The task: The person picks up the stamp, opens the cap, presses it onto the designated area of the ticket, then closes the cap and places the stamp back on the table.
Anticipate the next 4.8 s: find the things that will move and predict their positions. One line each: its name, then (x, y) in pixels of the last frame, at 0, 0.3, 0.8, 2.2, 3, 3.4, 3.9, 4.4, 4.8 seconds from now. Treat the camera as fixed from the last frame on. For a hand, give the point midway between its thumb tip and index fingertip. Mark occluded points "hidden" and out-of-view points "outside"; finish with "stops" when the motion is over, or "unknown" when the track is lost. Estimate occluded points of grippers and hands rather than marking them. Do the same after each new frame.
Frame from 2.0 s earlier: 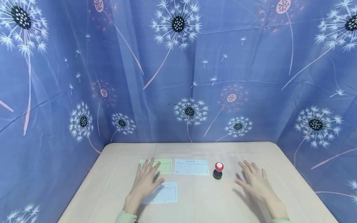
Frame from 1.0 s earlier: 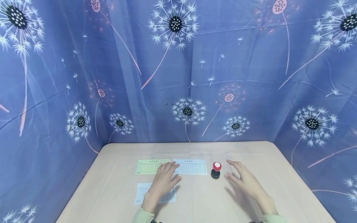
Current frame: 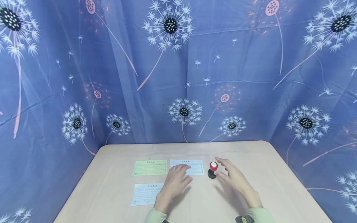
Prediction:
red-handled stamp with black base: (213, 170) (213, 170) (213, 170) (211, 168) (208, 167) stops
left hand: (193, 172) (196, 173) (201, 174) (204, 173) (205, 170) stops

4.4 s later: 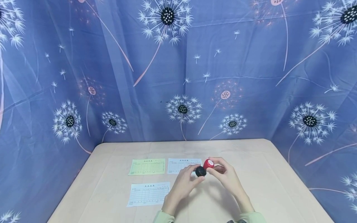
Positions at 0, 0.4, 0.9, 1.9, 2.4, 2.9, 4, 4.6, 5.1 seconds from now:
red-handled stamp with black base: (206, 167) (206, 167) (206, 167) (208, 167) (208, 167) (214, 166) (213, 165) (215, 164) (217, 164)
round black stamp cap: hidden hidden hidden hidden hidden (202, 175) (202, 179) (209, 177) (212, 178)
left hand: (203, 170) (204, 170) (204, 170) (206, 170) (205, 170) (207, 174) (207, 180) (212, 182) (215, 180)
right hand: (210, 165) (210, 164) (209, 165) (212, 165) (213, 165) (220, 162) (218, 162) (220, 161) (222, 160)

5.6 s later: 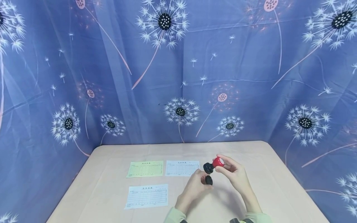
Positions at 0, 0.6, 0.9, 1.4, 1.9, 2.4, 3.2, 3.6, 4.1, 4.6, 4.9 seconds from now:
left hand: (214, 184) (210, 182) (209, 183) (206, 182) (193, 181) (179, 184) (147, 195) (140, 195) (136, 196) stops

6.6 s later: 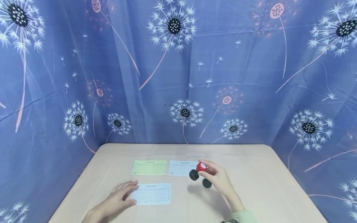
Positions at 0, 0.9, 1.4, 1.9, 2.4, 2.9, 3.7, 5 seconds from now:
red-handled stamp with black base: (199, 170) (190, 172) (188, 173) (184, 174) (177, 178) (170, 183) (165, 189) (163, 191)
right hand: (201, 167) (191, 169) (189, 170) (185, 171) (178, 174) (169, 180) (163, 186) (161, 190)

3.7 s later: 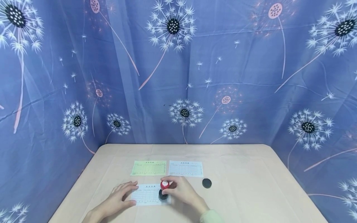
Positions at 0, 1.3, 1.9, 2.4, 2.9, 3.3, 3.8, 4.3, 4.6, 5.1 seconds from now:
red-handled stamp with black base: (165, 189) (163, 191) (163, 192) (162, 192) (163, 191) (163, 191) (162, 192) (162, 191) (165, 186) (175, 179)
right hand: (163, 186) (160, 190) (160, 190) (160, 190) (160, 189) (159, 190) (160, 190) (160, 189) (164, 182) (175, 175)

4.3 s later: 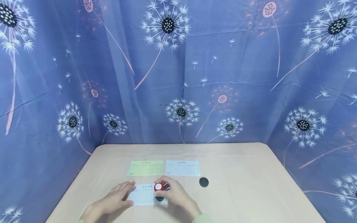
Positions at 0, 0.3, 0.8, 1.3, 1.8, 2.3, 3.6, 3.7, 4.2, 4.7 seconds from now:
red-handled stamp with black base: (159, 191) (162, 185) (171, 178) (173, 178) (174, 177) (175, 177) (180, 174) (181, 174) (183, 174) (185, 172)
left hand: (137, 195) (137, 195) (137, 195) (137, 195) (148, 179) (162, 172) (176, 167) stops
right hand: (157, 188) (161, 182) (171, 174) (174, 173) (175, 173) (176, 173) (181, 169) (182, 169) (184, 169) (186, 168)

